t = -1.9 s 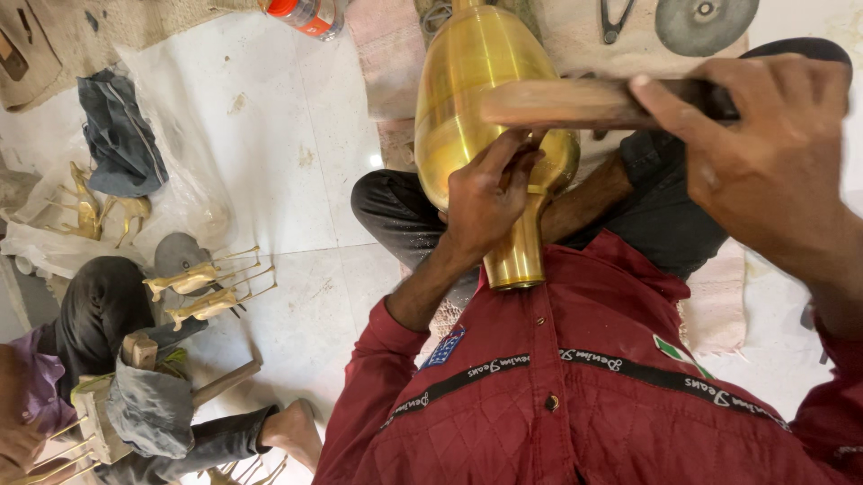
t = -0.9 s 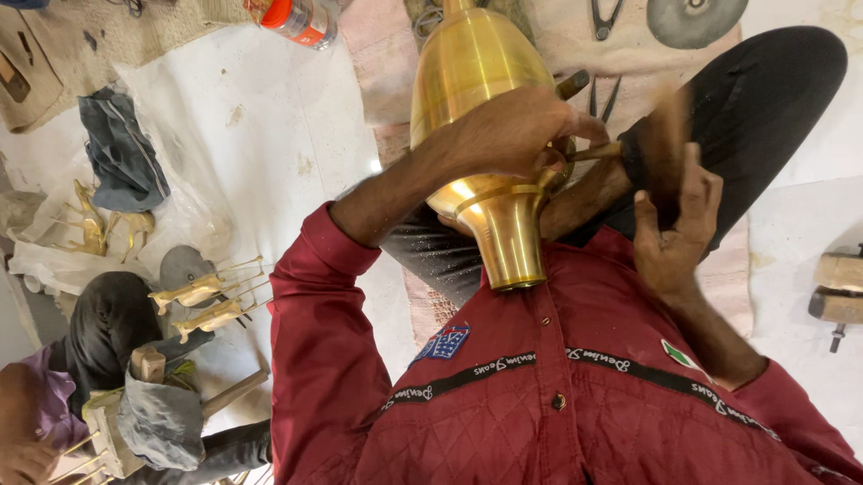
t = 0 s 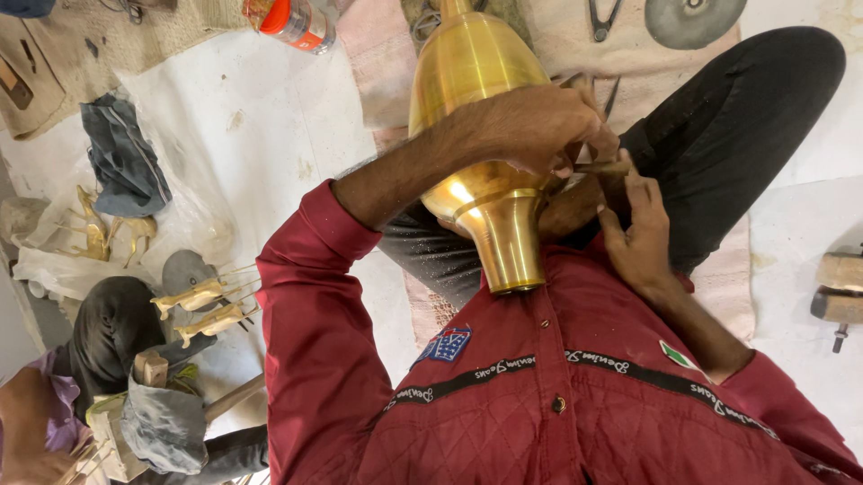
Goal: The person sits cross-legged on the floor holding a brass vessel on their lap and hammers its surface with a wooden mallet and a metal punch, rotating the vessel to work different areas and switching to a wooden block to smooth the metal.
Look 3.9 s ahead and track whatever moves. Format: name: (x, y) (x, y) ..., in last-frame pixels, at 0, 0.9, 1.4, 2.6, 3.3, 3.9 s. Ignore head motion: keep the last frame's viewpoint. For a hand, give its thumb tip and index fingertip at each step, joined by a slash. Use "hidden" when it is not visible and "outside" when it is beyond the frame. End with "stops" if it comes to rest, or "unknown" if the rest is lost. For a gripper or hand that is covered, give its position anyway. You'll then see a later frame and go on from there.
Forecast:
wooden mallet stick: (610, 175) (649, 167) (650, 160) (684, 131) (674, 137) (705, 182)
metal punch: (593, 167) (596, 164) (597, 160) (583, 137) (571, 139) (587, 172)
left hand: (567, 168)/(602, 160) (568, 165)/(607, 153) (567, 165)/(600, 154) (551, 148)/(587, 128) (540, 148)/(582, 123) (558, 172)/(595, 162)
right hand: (605, 203)/(631, 142) (627, 185)/(699, 143) (629, 198)/(674, 144) (646, 179)/(684, 118) (652, 182)/(686, 123) (622, 188)/(682, 153)

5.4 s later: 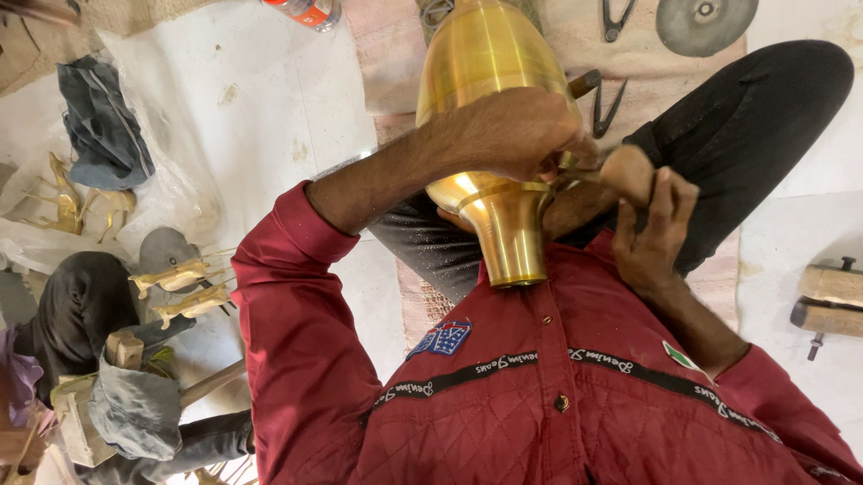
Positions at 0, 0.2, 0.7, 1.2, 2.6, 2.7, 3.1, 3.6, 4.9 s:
wooden mallet stick: (634, 182) (636, 176) (608, 166) (662, 162) (631, 83) (656, 72) (613, 135) (616, 145) (615, 81)
metal punch: (577, 174) (577, 172) (584, 141) (584, 155) (524, 132) (522, 135) (526, 127) (575, 144) (547, 121)
left hand: (556, 175)/(585, 166) (564, 170)/(581, 163) (556, 154)/(599, 127) (554, 162)/(595, 142) (519, 150)/(528, 116) (518, 158)/(528, 124) (521, 141)/(539, 108) (551, 155)/(591, 130) (521, 139)/(547, 101)
right hand: (625, 187)/(677, 155) (626, 191)/(684, 161) (618, 204)/(644, 148) (632, 194)/(678, 146) (673, 124)/(663, 56) (672, 118)/(655, 67) (646, 178)/(649, 126) (619, 198)/(630, 146) (672, 118)/(662, 68)

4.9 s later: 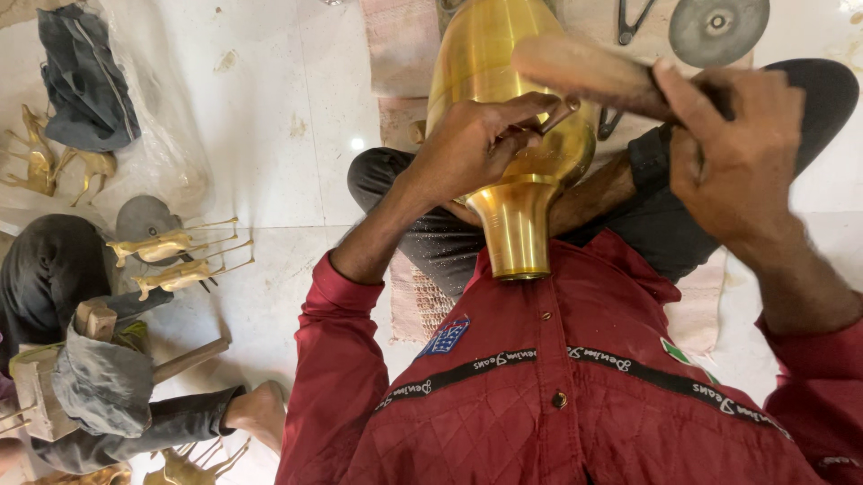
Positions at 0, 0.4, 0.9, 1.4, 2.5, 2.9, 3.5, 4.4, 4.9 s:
wooden mallet stick: (627, 84) (644, 65) (576, 71) (609, 100) (570, 97) (659, 71) (643, 152) (621, 156) (651, 170)
metal punch: (556, 117) (519, 122) (506, 130) (493, 150) (503, 141) (532, 120) (573, 148) (594, 156) (591, 156)
left hand: (528, 134)/(558, 97) (520, 142)/(531, 102) (510, 151)/(502, 125) (506, 154)/(493, 141) (517, 151)/(510, 137) (527, 149)/(535, 107) (557, 154)/(598, 128) (563, 158)/(609, 138) (564, 159)/(602, 143)
right hand: (679, 126)/(676, 73) (669, 114)/(643, 63) (683, 99)/(601, 70) (652, 116)/(590, 89) (669, 112)/(597, 87) (689, 127)/(680, 62) (657, 197)/(702, 157) (624, 206)/(650, 154) (638, 198)/(692, 169)

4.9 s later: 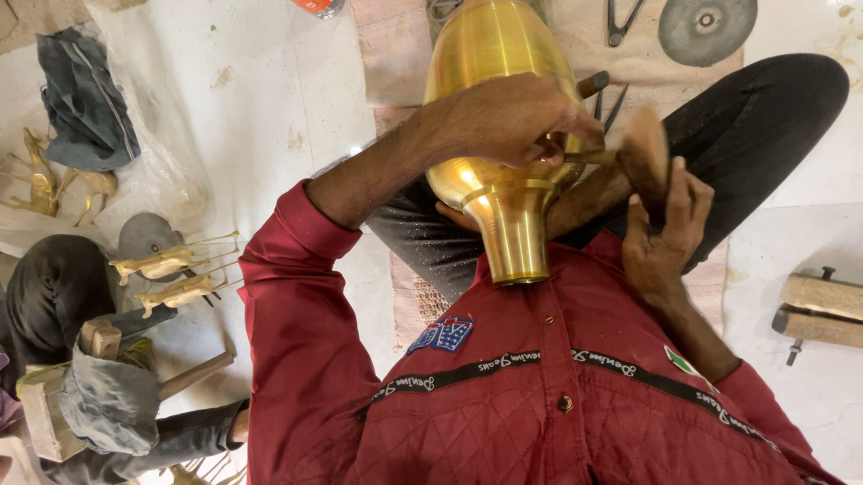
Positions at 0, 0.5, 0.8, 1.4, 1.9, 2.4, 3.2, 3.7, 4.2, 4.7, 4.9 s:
wooden mallet stick: (647, 168) (734, 163) (638, 161) (676, 152) (679, 87) (653, 97) (703, 191) (624, 176) (673, 180) (648, 181) (676, 181)
metal punch: (587, 158) (584, 151) (572, 144) (571, 140) (543, 124) (539, 133) (570, 173) (563, 171) stops
left hand: (560, 161)/(597, 144) (558, 162)/(598, 135) (548, 158)/(587, 129) (546, 156)/(583, 120) (519, 147)/(540, 107) (520, 150)/(539, 115) (544, 171)/(583, 160) (544, 169)/(582, 156) (540, 175)/(576, 158) (539, 172)/(574, 156) (535, 171)/(567, 155)
right hand: (635, 197)/(689, 167) (657, 201)/(732, 169) (627, 212)/(654, 156) (646, 192)/(694, 150) (666, 147)/(671, 81) (679, 153)/(670, 104) (635, 192)/(682, 164) (628, 201)/(679, 180) (632, 198)/(700, 177) (625, 199)/(664, 173) (629, 196)/(661, 168)

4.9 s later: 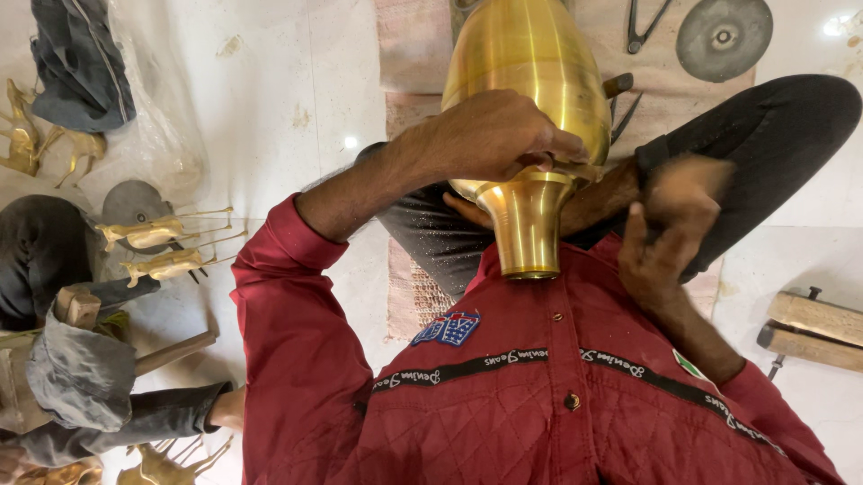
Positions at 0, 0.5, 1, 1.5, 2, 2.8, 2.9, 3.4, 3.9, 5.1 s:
wooden mallet stick: (681, 191) (638, 154) (628, 156) (660, 159) (725, 99) (613, 87) (636, 67) (634, 86) (627, 116) (620, 95)
metal punch: (574, 170) (565, 159) (574, 146) (572, 149) (568, 131) (526, 126) (517, 124) (504, 120) (553, 130) (544, 129)
left hand: (545, 169)/(579, 157) (537, 159)/(567, 138) (540, 148)/(582, 126) (548, 156)/(584, 133) (549, 145)/(577, 115) (515, 144)/(524, 113) (514, 147)/(518, 114) (510, 140)/(511, 112) (530, 142)/(562, 111) (524, 143)/(551, 106)
right hand: (633, 203)/(669, 177) (655, 205)/(675, 169) (637, 205)/(657, 153) (650, 195)/(702, 163) (669, 169)/(696, 118) (677, 114)/(645, 76) (669, 118)/(652, 60) (674, 133)/(677, 71) (667, 162)/(662, 112) (675, 130)/(671, 83)

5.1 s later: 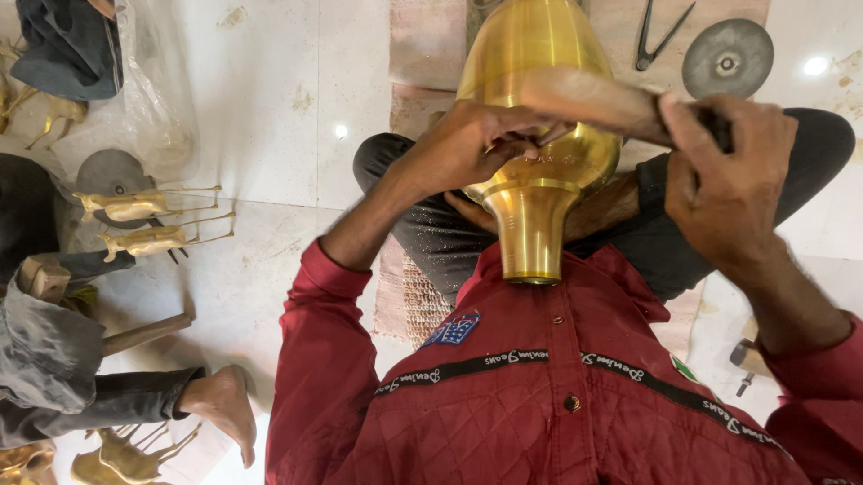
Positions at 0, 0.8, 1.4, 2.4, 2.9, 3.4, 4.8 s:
wooden mallet stick: (627, 110) (600, 94) (598, 76) (608, 74) (542, 90) (597, 85) (634, 178)
metal punch: (550, 136) (529, 133) (509, 132) (489, 146) (488, 147) (505, 139) (567, 173)
left hand: (528, 149)/(560, 114) (512, 155)/(531, 117) (512, 150)/(502, 115) (507, 157)/(482, 136) (506, 154)/(487, 145) (517, 149)/(505, 119) (547, 175)/(589, 160)
right hand: (675, 150)/(679, 103) (653, 134)/(644, 90) (670, 97)/(601, 69) (637, 88)/(592, 61) (595, 105)/(541, 81) (671, 109)/(599, 76) (656, 207)/(691, 184)

